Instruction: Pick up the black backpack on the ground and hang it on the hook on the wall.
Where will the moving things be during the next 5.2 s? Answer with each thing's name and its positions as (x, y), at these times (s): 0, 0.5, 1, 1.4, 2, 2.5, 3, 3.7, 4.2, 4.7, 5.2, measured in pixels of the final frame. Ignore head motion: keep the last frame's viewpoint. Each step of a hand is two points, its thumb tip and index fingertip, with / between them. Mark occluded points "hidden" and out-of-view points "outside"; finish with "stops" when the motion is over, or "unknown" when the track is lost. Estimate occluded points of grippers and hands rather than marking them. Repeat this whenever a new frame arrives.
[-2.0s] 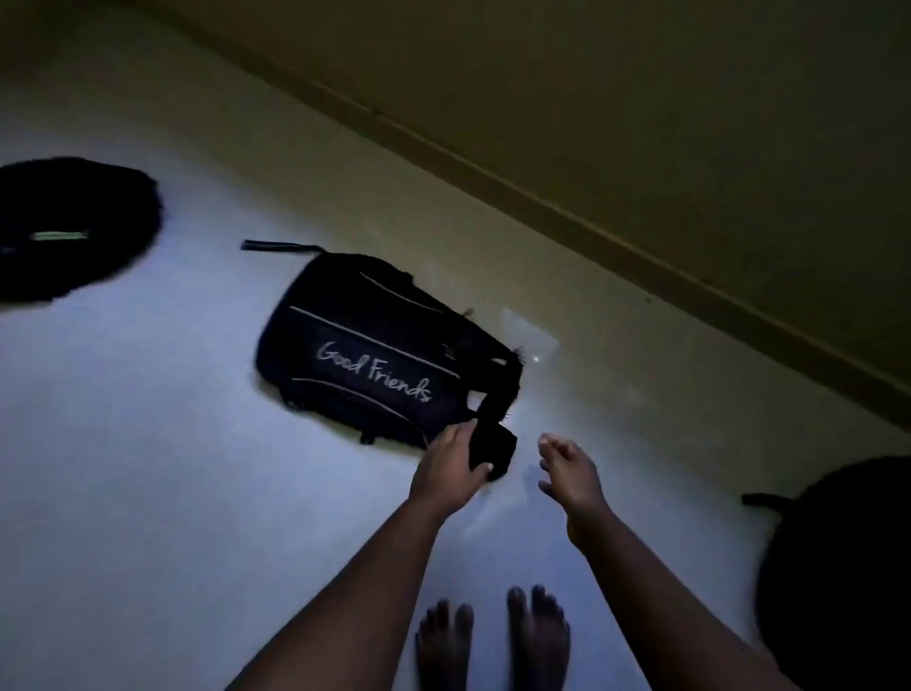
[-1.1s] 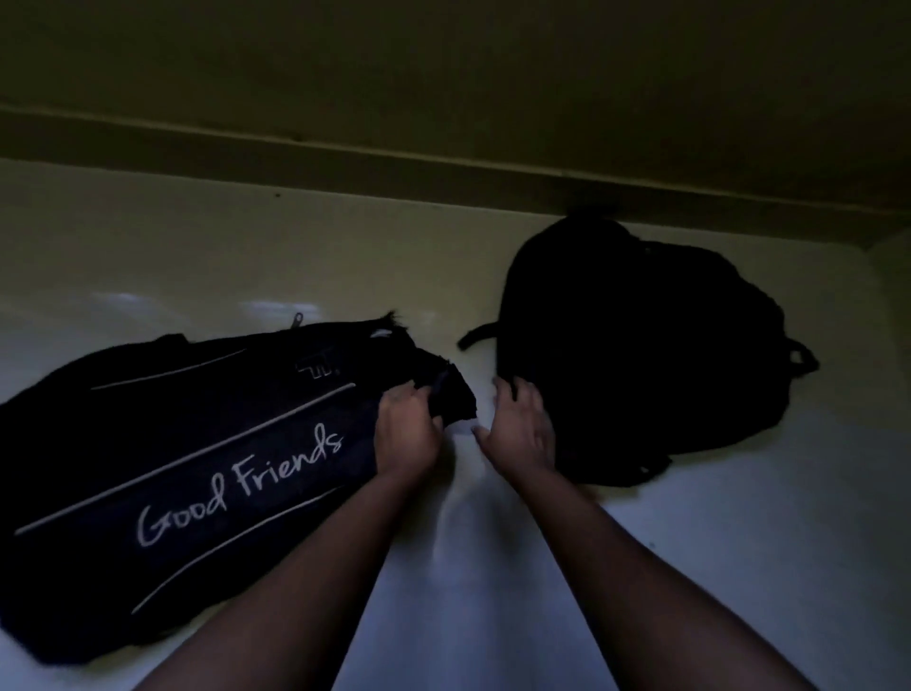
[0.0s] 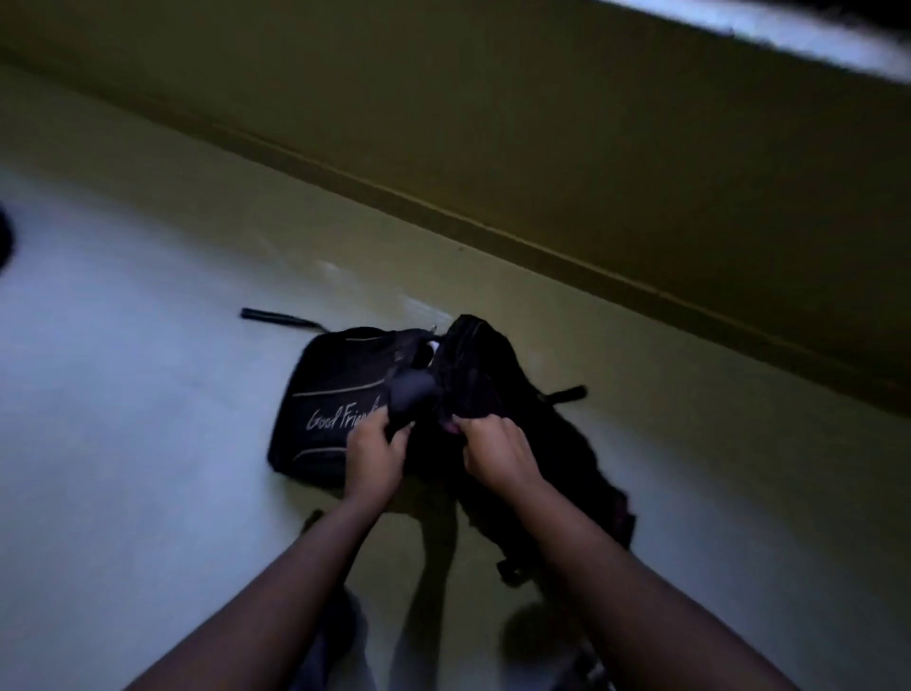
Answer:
black "Good Friends" backpack: (349, 403) outside outside outside outside outside outside outside outside outside hidden
black backpack with maroon handle: (538, 449) (117, 428) outside outside hidden hidden hidden hidden hidden hidden hidden
left hand: (406, 422)/(404, 413) outside outside outside outside outside outside outside unknown
right hand: (471, 436)/(448, 417) outside outside outside outside outside outside unknown

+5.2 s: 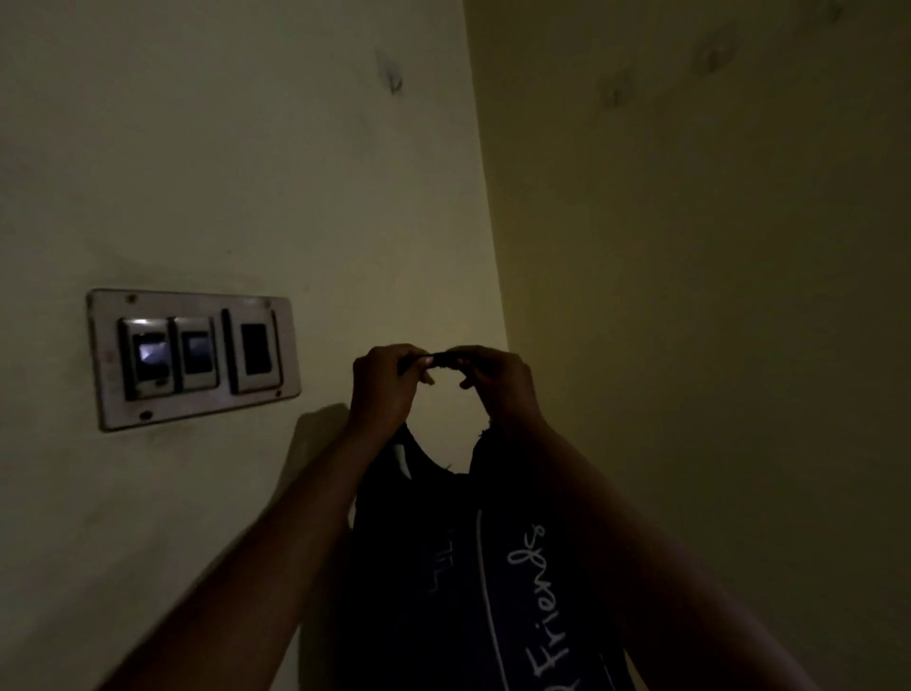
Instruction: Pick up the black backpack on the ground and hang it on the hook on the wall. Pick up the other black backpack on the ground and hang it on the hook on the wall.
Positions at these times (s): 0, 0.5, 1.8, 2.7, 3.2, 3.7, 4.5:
black "Good Friends" backpack: (477, 598) (441, 390) (374, 269) (450, 291) (442, 301) (473, 348) (473, 348)
left hand: (425, 353)/(430, 361) (418, 225)/(417, 230) (395, 98)/(383, 85) (438, 140)/(432, 143) (503, 309)/(489, 309) unknown
right hand: (458, 359)/(447, 355) (432, 237)/(427, 233) (408, 103)/(407, 101) (472, 142)/(457, 161) (611, 288)/(595, 309) unknown

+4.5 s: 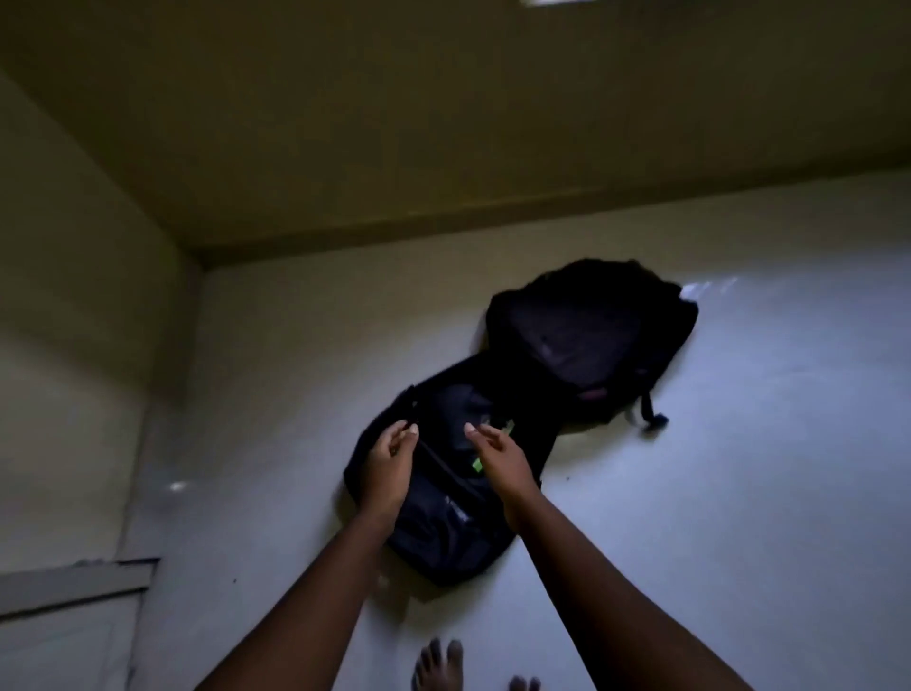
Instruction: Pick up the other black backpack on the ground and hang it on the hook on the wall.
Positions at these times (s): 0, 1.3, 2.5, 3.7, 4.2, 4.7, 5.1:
black backpack with green stripe: (448, 470) (473, 557) (329, 544) (605, 525) hidden hidden hidden
left hand: (419, 440)/(415, 434) (458, 476)/(459, 500) (345, 258)/(223, 291) (275, 133)/(294, 132) unknown
right hand: (466, 438)/(476, 441) (428, 551)/(446, 586) (350, 490)/(403, 530) (590, 385)/(546, 316) unknown

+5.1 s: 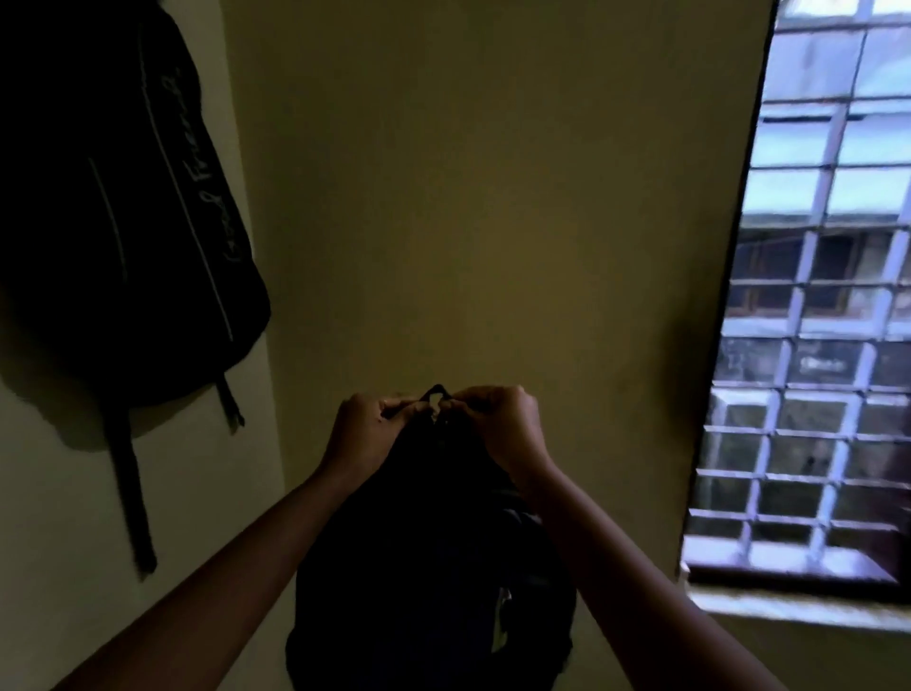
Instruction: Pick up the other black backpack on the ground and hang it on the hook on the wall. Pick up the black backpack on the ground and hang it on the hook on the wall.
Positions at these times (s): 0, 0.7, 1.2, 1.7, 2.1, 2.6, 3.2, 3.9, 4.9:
black backpack with green stripe: (431, 584) (388, 235) (376, 136) (377, 121) (377, 133) (369, 169) (327, 188) (327, 188) hidden
left hand: (424, 403)/(417, 396) (365, 112)/(365, 113) (355, 15)/(353, 13) outside (351, 10)/(347, 7) (335, 60)/(337, 61) (381, 303)/(389, 302) outside outside
right hand: (450, 407)/(451, 401) (386, 117)/(388, 124) (373, 17)/(385, 21) outside (375, 14)/(377, 19) (391, 57)/(391, 61) (466, 296)/(469, 310) outside outside

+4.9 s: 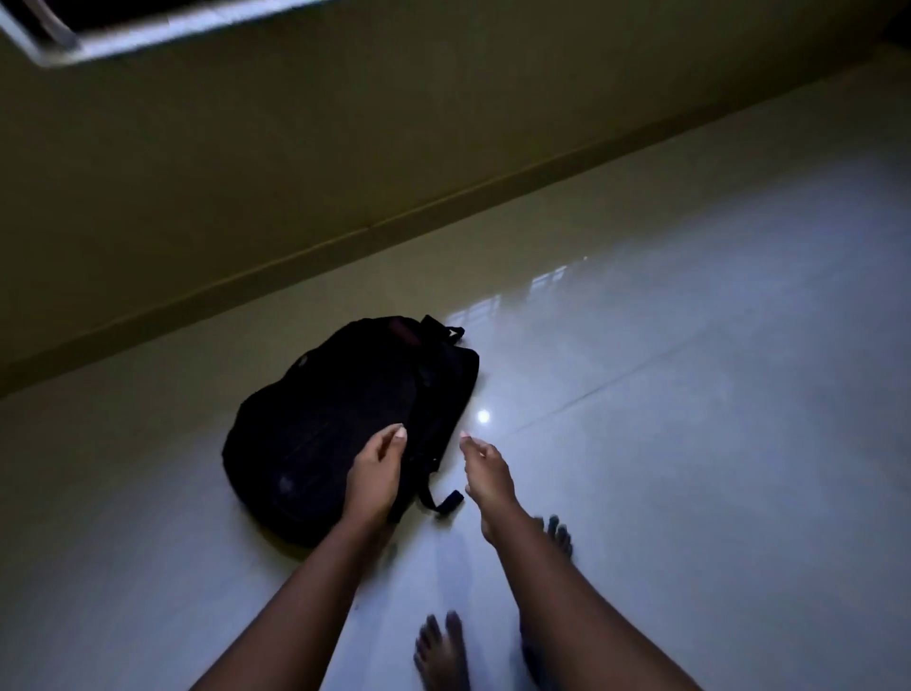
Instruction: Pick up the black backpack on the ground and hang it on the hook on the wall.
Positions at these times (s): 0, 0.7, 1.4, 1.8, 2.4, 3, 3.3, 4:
black backpack with maroon handle: (342, 427) (348, 434) (410, 510) outside outside outside outside outside
left hand: (404, 428)/(406, 422) (413, 399)/(403, 395) (308, 386)/(298, 407) outside unknown
right hand: (458, 431)/(460, 443) (421, 412)/(431, 425) (293, 443)/(303, 458) unknown

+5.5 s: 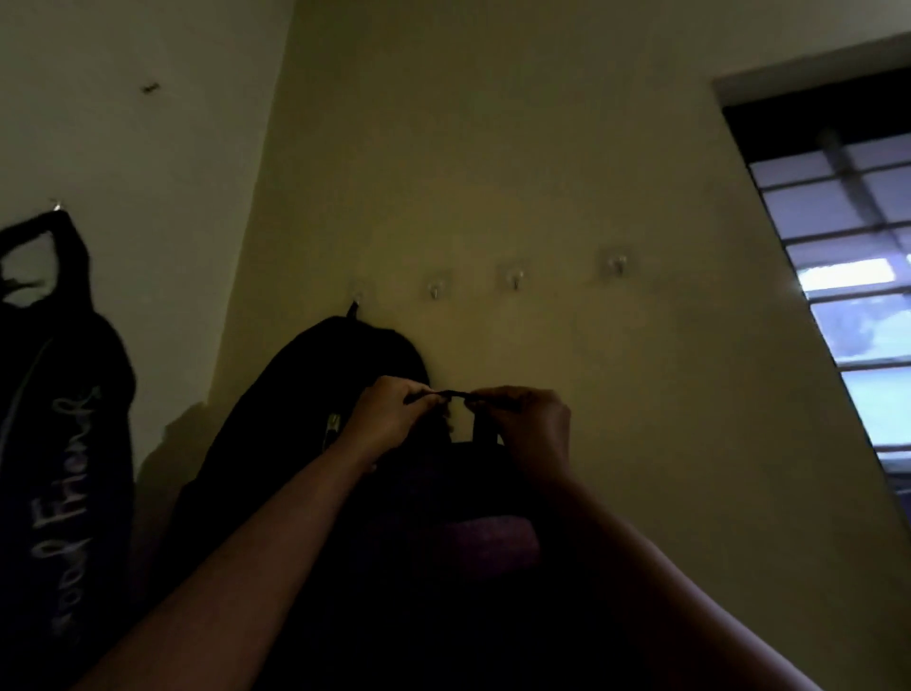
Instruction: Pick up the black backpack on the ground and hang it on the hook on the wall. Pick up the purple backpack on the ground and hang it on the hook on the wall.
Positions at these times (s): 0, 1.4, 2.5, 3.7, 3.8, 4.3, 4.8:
black backpack with maroon handle: (455, 606) (432, 410) (452, 544) (452, 544) hidden hidden hidden
left hand: (441, 398)/(445, 399) (415, 300)/(406, 302) (360, 338)/(364, 344) unknown
right hand: (474, 404)/(478, 394) (443, 292)/(447, 291) (455, 338)/(427, 341) unknown

